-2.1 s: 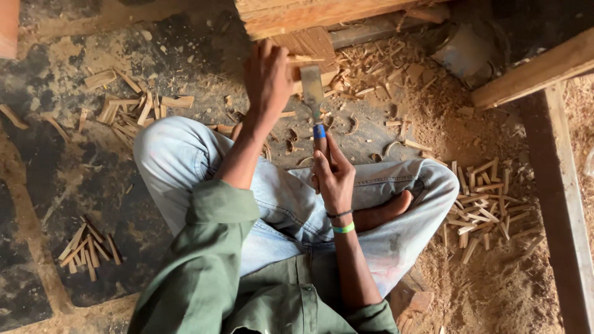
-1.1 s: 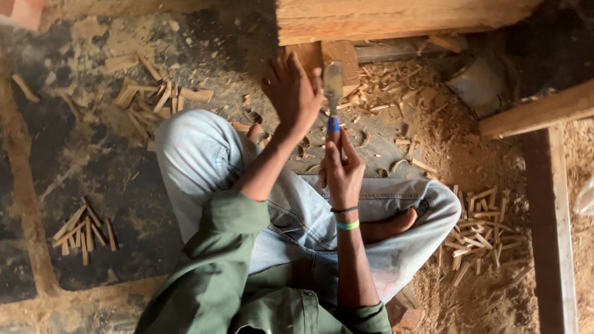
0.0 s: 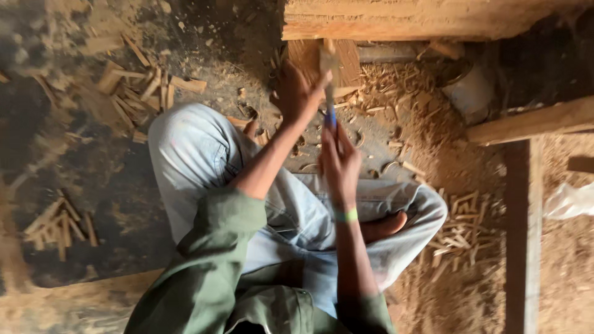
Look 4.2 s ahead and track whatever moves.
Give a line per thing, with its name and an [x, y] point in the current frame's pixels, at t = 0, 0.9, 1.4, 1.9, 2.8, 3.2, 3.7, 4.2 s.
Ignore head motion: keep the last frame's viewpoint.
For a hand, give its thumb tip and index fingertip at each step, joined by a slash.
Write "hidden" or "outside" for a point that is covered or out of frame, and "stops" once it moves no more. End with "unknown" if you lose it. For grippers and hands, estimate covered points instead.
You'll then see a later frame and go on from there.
wide chisel with blue-banded wooden handle: [330, 117] [358, 162] [348, 157] [331, 149] [334, 124] [367, 132] [347, 160] [398, 150]
thin tapered wooden peg: [329, 48] [328, 52] [328, 56] [329, 60] [332, 59] [333, 58] [342, 61] [367, 182]
left hand: [331, 74]/[301, 69] [327, 59]/[322, 65] [329, 56]/[322, 62] [330, 54]/[319, 57] [323, 75]/[303, 62] [316, 58]/[298, 37] [338, 69]/[332, 69] [365, 193]/[372, 184]
right hand: [327, 143]/[335, 125] [351, 182]/[364, 164] [343, 178]/[354, 159] [329, 170]/[336, 150] [329, 146]/[329, 132] [357, 153]/[363, 135] [343, 184]/[359, 164] [384, 163]/[398, 151]

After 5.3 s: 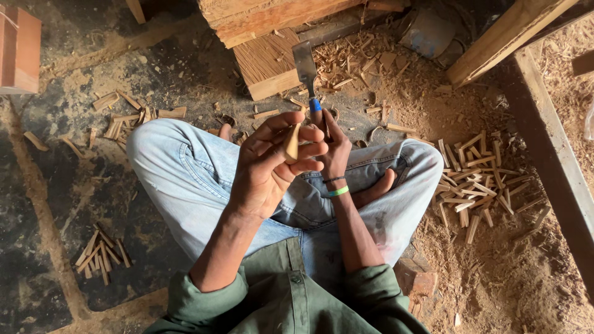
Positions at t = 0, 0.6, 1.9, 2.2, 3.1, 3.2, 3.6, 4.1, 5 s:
wide chisel with blue-banded wooden handle: [315, 105] [317, 105] [313, 91] [313, 91] [276, 118] [274, 116] [269, 94] [314, 101] [289, 118]
thin tapered wooden peg: [293, 139] [276, 96] [249, 51] [254, 52] [260, 46] stops
left hand: [288, 141]/[299, 115] [271, 112]/[273, 101] [253, 52]/[245, 55] [254, 58]/[252, 58] [260, 48]/[251, 53] [263, 46]/[250, 56] [261, 54]/[256, 69] [266, 48]/[261, 54] [264, 45]/[251, 52]
right hand: [314, 131]/[325, 109] [315, 127]/[329, 109] [314, 116]/[330, 98] [312, 116]/[328, 99] [279, 140]/[287, 119] [275, 138]/[285, 120] [270, 116]/[278, 100] [313, 124]/[324, 105] [294, 139]/[303, 118]

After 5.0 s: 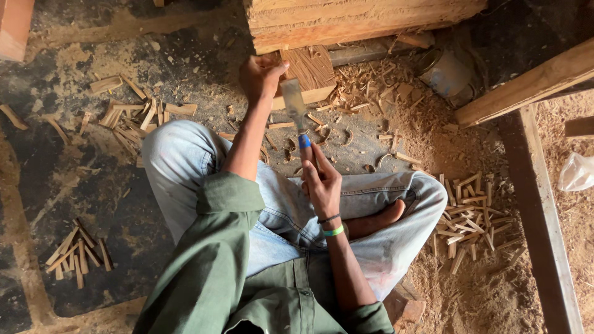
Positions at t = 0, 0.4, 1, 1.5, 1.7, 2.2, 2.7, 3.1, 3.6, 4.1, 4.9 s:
wide chisel with blue-banded wooden handle: [303, 141] [300, 116] [317, 126] [361, 122] [331, 122] [316, 127] [314, 129] [320, 131] [311, 142] [309, 136] [318, 144]
thin tapered wooden peg: [284, 63] [262, 66] [293, 64] [321, 142] [326, 157] [332, 170] [324, 177] [289, 196] [139, 289] [45, 285] hidden
left hand: [285, 62]/[270, 65] [260, 59]/[253, 63] [293, 58]/[290, 55] [314, 143]/[315, 138] [313, 157]/[318, 145] [322, 173]/[313, 130] [303, 176]/[290, 155] [263, 199]/[253, 191] [173, 287]/[140, 309] [76, 266]/[65, 267] [223, 176]/[200, 175]
right hand: [307, 163]/[317, 142] [299, 133]/[306, 118] [320, 151]/[334, 132] [353, 142]/[368, 129] [330, 146]/[343, 131] [318, 148]/[327, 132] [318, 152]/[325, 133] [320, 152]/[326, 136] [315, 160]/[318, 143] [310, 154]/[314, 137] [317, 164]/[320, 154]

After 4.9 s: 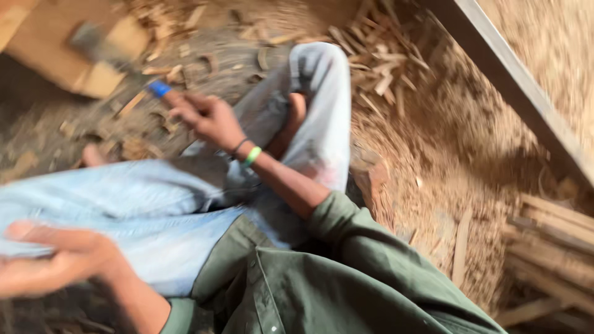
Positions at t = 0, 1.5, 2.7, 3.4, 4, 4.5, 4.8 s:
wide chisel with blue-banded wooden handle: [159, 89] [155, 79] [173, 60] [176, 54] stops
thin wooden peg: hidden outside hidden [95, 27] [87, 18] [80, 11] [72, 20]
left hand: [30, 216]/outside outside [85, 33]/[93, 38] [87, 31]/[84, 20] [97, 27]/[92, 26] [89, 18]/[82, 25] [82, 30]/[83, 43]
right hand: [175, 112]/[176, 98] [174, 105]/[176, 90] [188, 81]/[184, 78] [191, 76]/[191, 66] [191, 76]/[192, 65] [189, 78]/[192, 65] [188, 80]/[194, 60]

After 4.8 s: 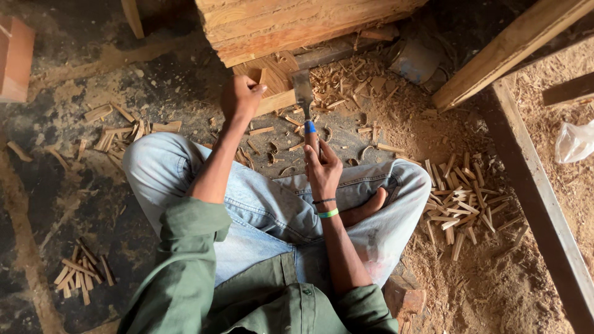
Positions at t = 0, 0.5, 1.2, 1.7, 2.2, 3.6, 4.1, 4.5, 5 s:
wide chisel with blue-banded wooden handle: [310, 127] [305, 130] [284, 140] [280, 139] [274, 128] [278, 134] [305, 143] [328, 151] [305, 160]
thin wooden peg: [262, 79] [263, 75] [264, 67] [292, 90] [322, 115] [335, 132] [300, 82] [270, 86] [260, 89]
left hand: [263, 86]/[257, 93] [264, 69]/[255, 79] [266, 62]/[251, 74] [279, 78]/[269, 87] [323, 120]/[303, 136] [328, 134]/[310, 153] [297, 87]/[291, 84] [266, 92]/[262, 98] [260, 91]/[256, 97]
right hand: [308, 147]/[318, 136] [310, 150]/[313, 138] [288, 159]/[293, 143] [282, 156]/[290, 139] [278, 149]/[277, 160] [284, 164]/[284, 175] [271, 127]/[268, 132] [326, 167]/[332, 151] [310, 178]/[315, 161]

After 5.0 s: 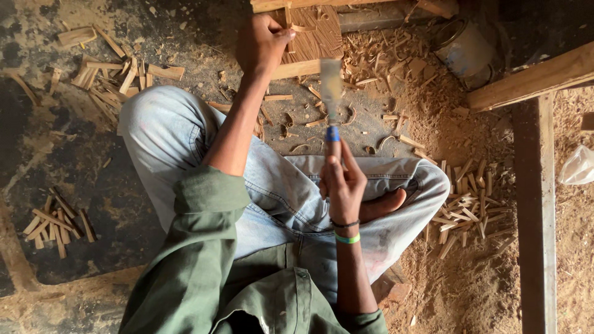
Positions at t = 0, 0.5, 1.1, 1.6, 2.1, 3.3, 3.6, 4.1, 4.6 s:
wide chisel with blue-banded wooden handle: [332, 134] [307, 121] [301, 101] [325, 88] [327, 127] [286, 88] [296, 82] [317, 109] [322, 113]
left hand: [288, 28]/[281, 35] [289, 26]/[271, 34] [283, 32]/[262, 29] [280, 22]/[271, 26] [281, 27]/[280, 40] [273, 34]/[256, 32] [261, 26]/[239, 6] [282, 43]/[275, 47] [292, 44]/[279, 31]
right hand: [335, 157]/[342, 136] [309, 144]/[314, 124] [300, 118]/[303, 103] [322, 111]/[325, 94] [329, 149]/[332, 130] [290, 107]/[293, 92] [299, 101]/[301, 84] [318, 130]/[321, 112] [322, 134]/[325, 116]

